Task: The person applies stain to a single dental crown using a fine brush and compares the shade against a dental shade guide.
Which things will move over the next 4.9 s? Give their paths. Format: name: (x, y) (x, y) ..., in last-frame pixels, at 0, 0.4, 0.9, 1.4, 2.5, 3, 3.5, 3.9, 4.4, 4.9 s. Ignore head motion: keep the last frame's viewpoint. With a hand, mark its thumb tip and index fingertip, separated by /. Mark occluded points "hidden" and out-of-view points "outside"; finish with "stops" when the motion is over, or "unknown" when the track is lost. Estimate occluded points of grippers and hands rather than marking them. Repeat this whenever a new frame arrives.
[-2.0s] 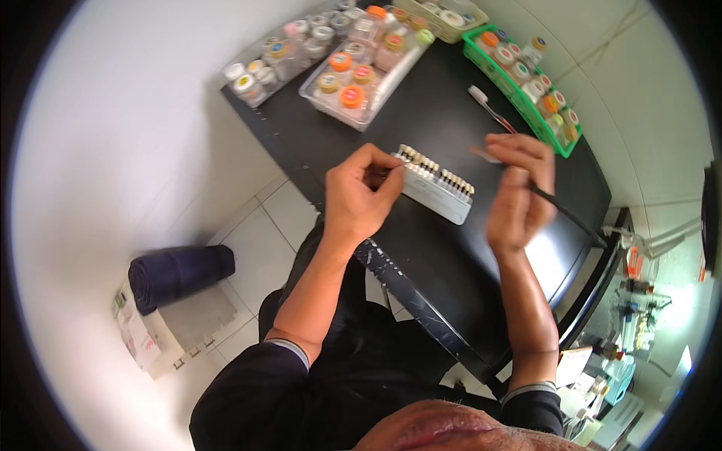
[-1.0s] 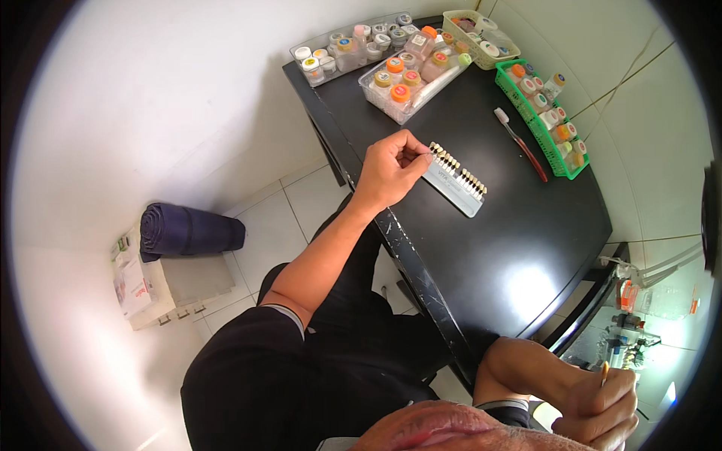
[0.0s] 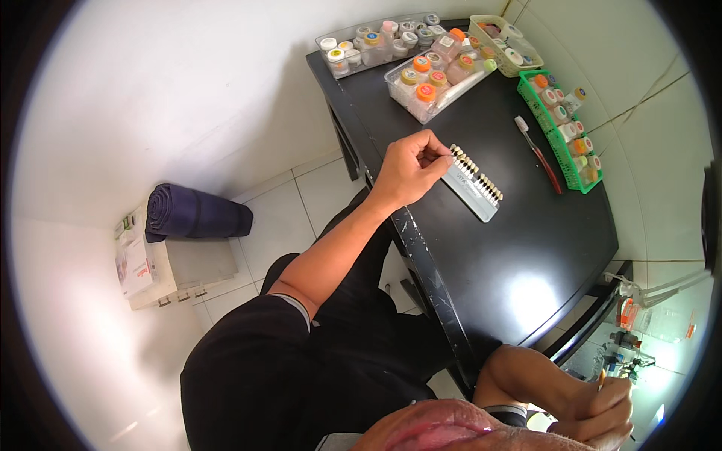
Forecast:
fine black-handled brush: (600, 387) (599, 387) (598, 388) (597, 388) hidden hidden (632, 228) (529, 170) (522, 184) (523, 180)

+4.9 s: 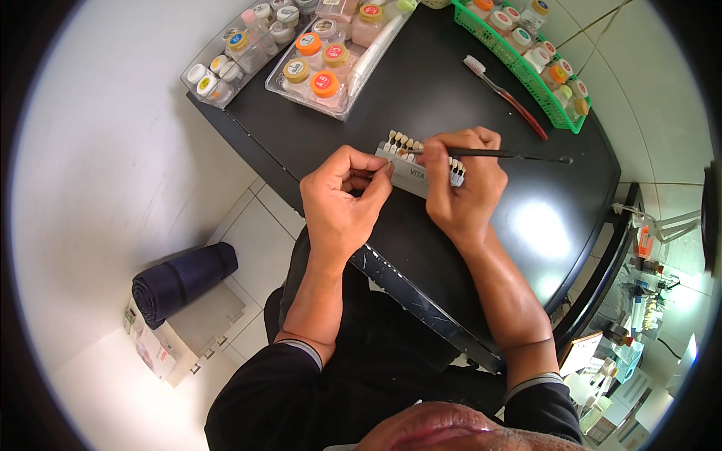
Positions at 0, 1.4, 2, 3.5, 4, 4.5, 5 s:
fine black-handled brush: (491, 153) (475, 126) (496, 137) (444, 144) (477, 125) (464, 126) (455, 130)
tooth shade tab on metal stem: (390, 160) (395, 163) (397, 161) (398, 156) (419, 149) (445, 152) (439, 158)
left hand: (386, 166)/(380, 167) (388, 171)/(386, 172) (389, 171)/(385, 172) (389, 162)/(380, 163) (412, 171)/(392, 157) (415, 188)/(397, 139) (417, 194)/(398, 138)
right hand: (431, 139)/(434, 144) (427, 133)/(431, 137) (444, 131)/(447, 134) (436, 149)/(424, 136) (444, 139)/(442, 123) (459, 138)/(454, 127) (451, 143)/(447, 133)

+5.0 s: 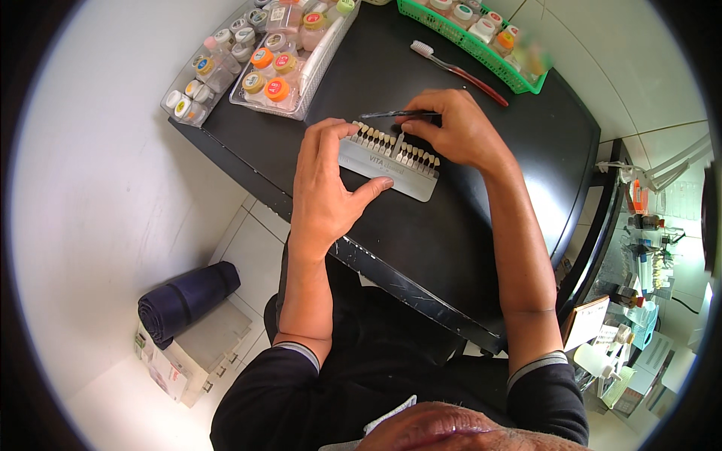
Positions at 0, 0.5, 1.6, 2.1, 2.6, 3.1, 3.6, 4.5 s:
fine black-handled brush: (411, 113) (402, 113) (400, 117) (404, 110) (397, 120) (397, 122) (399, 120) (403, 115)
right hand: (409, 125)/(404, 117) (405, 129)/(400, 117) (403, 134)/(408, 125) (405, 133)/(408, 127) (407, 141)/(409, 136) (411, 141)/(412, 137) (410, 139)/(410, 133) (406, 138)/(409, 133)

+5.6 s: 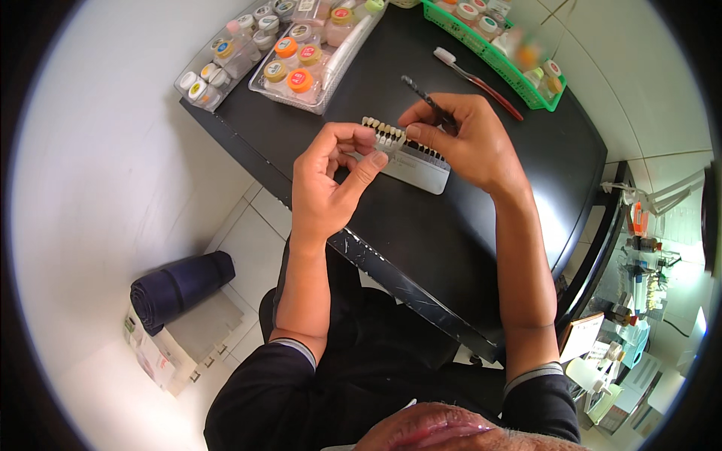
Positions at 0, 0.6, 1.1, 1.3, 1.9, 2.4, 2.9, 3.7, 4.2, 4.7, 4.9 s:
fine black-handled brush: (435, 107) (424, 124) (459, 120) (426, 170) (436, 152) (448, 134) (450, 123) (433, 112) (446, 117) (455, 110) (453, 109)
tooth shade tab on metal stem: (396, 145) (382, 150) (357, 133) (355, 132) (360, 136) (363, 139) (366, 134) (367, 139) (366, 142) stops
left hand: (385, 158)/(372, 136) (383, 165)/(377, 150) (357, 141)/(356, 125) (354, 142)/(353, 126) (356, 144)/(360, 129) (358, 148)/(361, 134) (361, 146)/(363, 130) (366, 149)/(369, 131) (364, 153)/(370, 137) stops
right hand: (411, 130)/(410, 124) (388, 140)/(391, 129) (472, 102)/(429, 108) (386, 150)/(387, 146) (387, 138)/(396, 139) (396, 122)/(398, 132) (411, 108)/(409, 106) (402, 113)/(392, 109) (391, 119)/(394, 122) stops

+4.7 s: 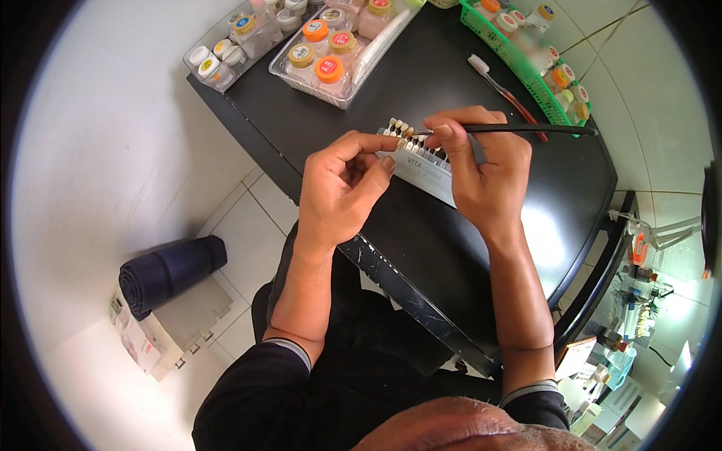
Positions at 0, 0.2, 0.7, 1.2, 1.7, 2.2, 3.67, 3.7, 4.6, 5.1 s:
left hand: (391, 162)/(398, 145) (390, 161)/(397, 144) (390, 161)/(397, 145) (388, 163)/(395, 145) (388, 164)/(397, 149) (392, 161)/(399, 147) (404, 166)/(400, 138) stops
right hand: (428, 124)/(429, 127) (428, 125)/(429, 128) (427, 128)/(430, 133) (424, 135)/(428, 139) (421, 131)/(427, 135) (419, 138)/(423, 139) (429, 129)/(434, 128) (424, 134)/(428, 134) (433, 125)/(434, 129) (435, 125)/(436, 132)

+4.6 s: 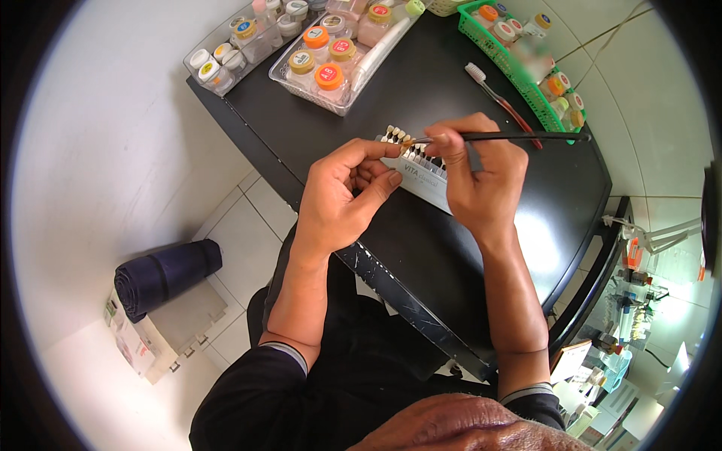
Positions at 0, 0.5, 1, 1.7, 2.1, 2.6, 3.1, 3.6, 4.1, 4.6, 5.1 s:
fine black-handled brush: (494, 135) (500, 135) (446, 158) (477, 131) (486, 149) (491, 153) (491, 147) (489, 133) (481, 133) (524, 125) (229, 348)
tooth shade tab on metal stem: (400, 152) (400, 151) (404, 157) (398, 154) (385, 146) (380, 143) (384, 145) (386, 141) (383, 142) (389, 136) (418, 137)
left hand: (401, 177)/(399, 151) (399, 175)/(399, 151) (391, 166)/(404, 155) (391, 162)/(395, 159) (378, 151)/(386, 145) (368, 148)/(381, 139) (373, 151)/(385, 141) (376, 147)/(389, 139) (375, 146)/(388, 139) (382, 141)/(392, 133) (412, 143)/(416, 146)
right hand: (430, 132)/(431, 136) (432, 132)/(433, 139) (425, 150)/(411, 131) (437, 129)/(428, 129) (424, 145)/(429, 144) (423, 143)/(433, 134) (428, 136)/(433, 132) (428, 126)/(430, 127) (422, 125)/(427, 124) (453, 124)/(434, 128) (209, 400)/(212, 373)

